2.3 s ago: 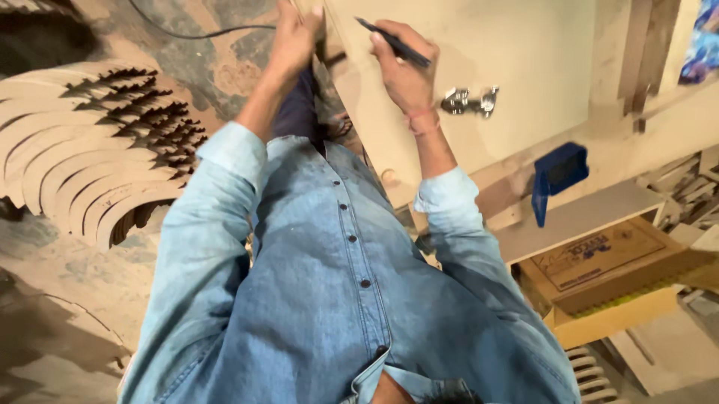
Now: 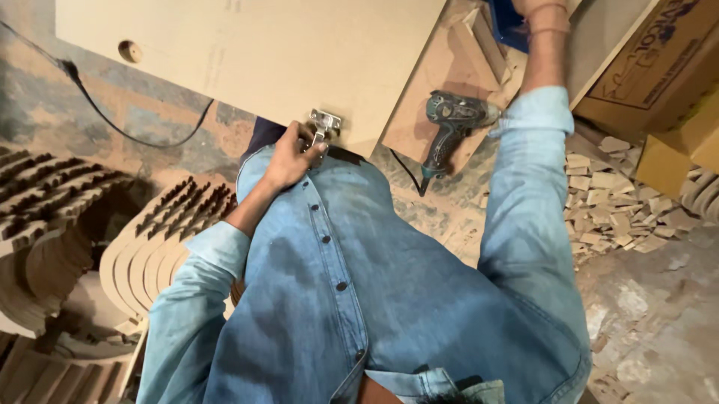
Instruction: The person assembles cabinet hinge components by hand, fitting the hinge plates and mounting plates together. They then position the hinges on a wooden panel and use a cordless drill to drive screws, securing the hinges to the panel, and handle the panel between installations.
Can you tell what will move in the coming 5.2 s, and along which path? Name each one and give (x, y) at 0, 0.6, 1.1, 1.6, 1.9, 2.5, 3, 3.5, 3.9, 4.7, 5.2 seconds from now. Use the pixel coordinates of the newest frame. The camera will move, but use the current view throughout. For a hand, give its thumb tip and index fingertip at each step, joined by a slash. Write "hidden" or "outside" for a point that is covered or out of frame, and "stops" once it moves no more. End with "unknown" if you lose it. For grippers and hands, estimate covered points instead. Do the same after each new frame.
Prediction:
teal and black power drill: (452, 121) (452, 121) (452, 121) (452, 121) (452, 121) (452, 121) (455, 119) (468, 123) (442, 206) (397, 207) (394, 200)
silver cabinet hinge: (321, 130) (330, 143) (337, 146) (336, 145) (343, 148) (345, 148) (339, 145) (334, 141) stops
left hand: (333, 136)/(314, 128) (342, 144)/(329, 128) (344, 133)/(335, 135) (343, 134)/(332, 134) (350, 133)/(341, 135) (351, 133)/(343, 138) (342, 135)/(334, 139) (340, 134)/(332, 144) (340, 136)/(334, 146) (342, 142)/(338, 153) (342, 143)/(338, 153)

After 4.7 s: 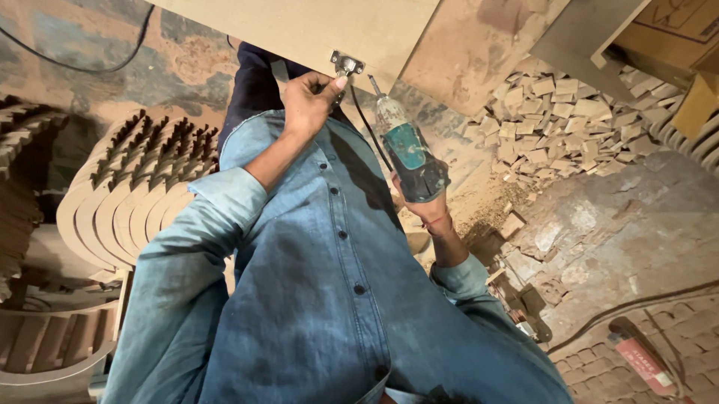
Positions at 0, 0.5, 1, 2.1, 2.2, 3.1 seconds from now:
teal and black power drill: (409, 151) (406, 144) (406, 140) (408, 133) (408, 132) (399, 119)
right hand: (394, 172)/(397, 172) (394, 165)/(395, 165) (395, 165)/(397, 161) (400, 160)/(408, 148) (399, 161)/(405, 151) (393, 151)/(402, 117)

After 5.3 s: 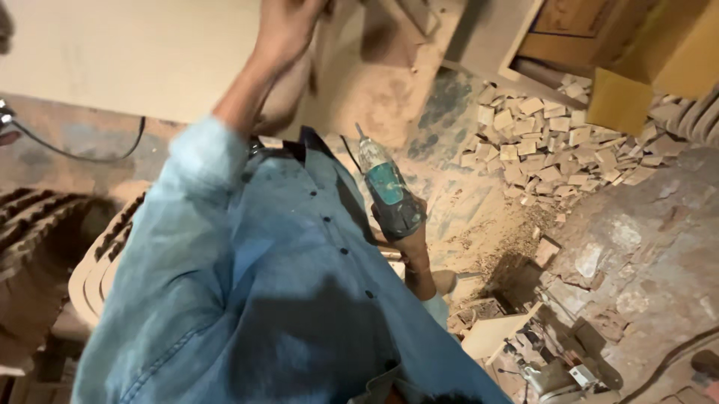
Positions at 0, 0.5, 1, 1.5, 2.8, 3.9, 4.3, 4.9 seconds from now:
teal and black power drill: (388, 189) (302, 205) (299, 194) (282, 175) (274, 162) (381, 204) (400, 191) (385, 194)
left hand: outside (253, 128)/(260, 145) (264, 127)/(265, 140) (264, 126)/(273, 122) (249, 121)/(271, 149) unknown
right hand: (372, 214)/(378, 202) (301, 222)/(302, 197) (295, 215)/(301, 193) (280, 198)/(282, 176) (262, 187)/(269, 161) (375, 222)/(383, 201) (394, 210)/(401, 192) (378, 213)/(385, 194)

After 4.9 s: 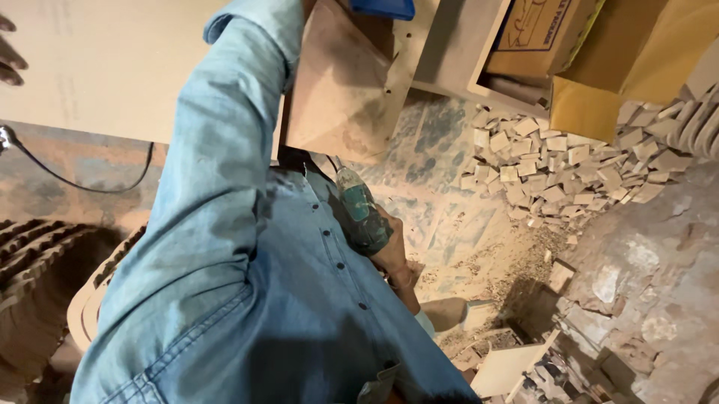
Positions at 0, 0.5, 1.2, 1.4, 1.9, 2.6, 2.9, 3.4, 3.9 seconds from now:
teal and black power drill: (361, 209) (338, 213) (125, 216) (85, 226) (101, 229) (63, 203) (81, 194) (81, 172) (55, 162)
silver cabinet hinge: (5, 137) (5, 137) (5, 137) (5, 137) (5, 137) (5, 137) (5, 137) (28, 105) (33, 107)
right hand: (355, 228)/(361, 209) (322, 230)/(323, 221) (107, 236)/(113, 227) (74, 242)/(75, 235) (97, 242)/(103, 213) (53, 222)/(53, 201) (76, 220)/(72, 200) (77, 203)/(85, 175) (53, 193)/(57, 164)

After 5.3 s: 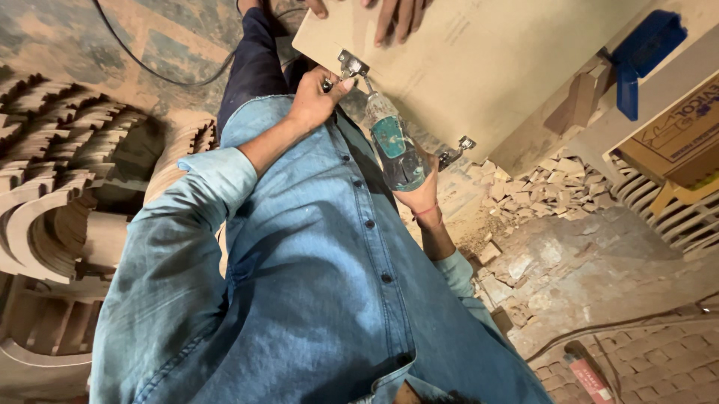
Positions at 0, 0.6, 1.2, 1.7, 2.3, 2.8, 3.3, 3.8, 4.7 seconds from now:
teal and black power drill: (393, 141) (393, 141) (391, 134) (404, 134) (394, 127) (402, 159) (387, 174) (385, 180) (380, 148)
left hand: (355, 79)/(342, 86) (355, 82)/(341, 88) (353, 87)/(339, 92) (358, 92)/(344, 96) (358, 89)/(343, 96) (285, 66)/(285, 59) (326, 82)/(327, 87) (336, 100)/(333, 104) (350, 81)/(361, 88)
right hand: (383, 165)/(398, 143) (386, 168)/(404, 142) (383, 162)/(397, 139) (397, 165)/(416, 126) (391, 155)/(409, 115) (400, 197)/(420, 153) (378, 191)/(385, 168) (377, 200)/(383, 178) (372, 170)/(377, 153)

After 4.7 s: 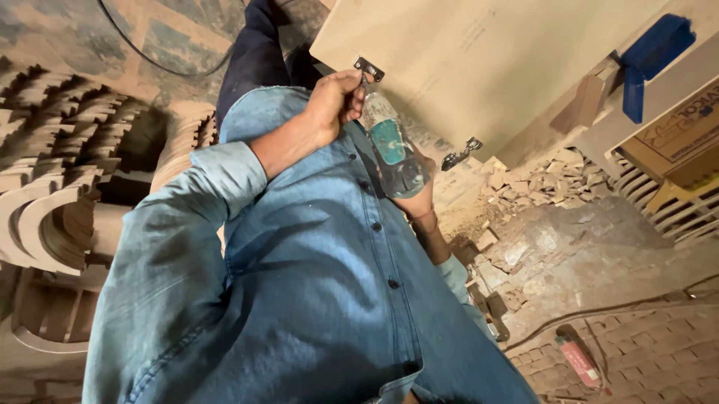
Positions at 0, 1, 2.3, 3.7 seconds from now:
teal and black power drill: (390, 146) (387, 137) (383, 129) hidden
left hand: (359, 74)/(370, 81) (357, 75)/(371, 81) (368, 87)/(363, 122) (419, 202)/(416, 200)
right hand: (381, 168)/(386, 151) (377, 162)/(388, 135) (376, 148)/(391, 119) (520, 191)/(536, 195)

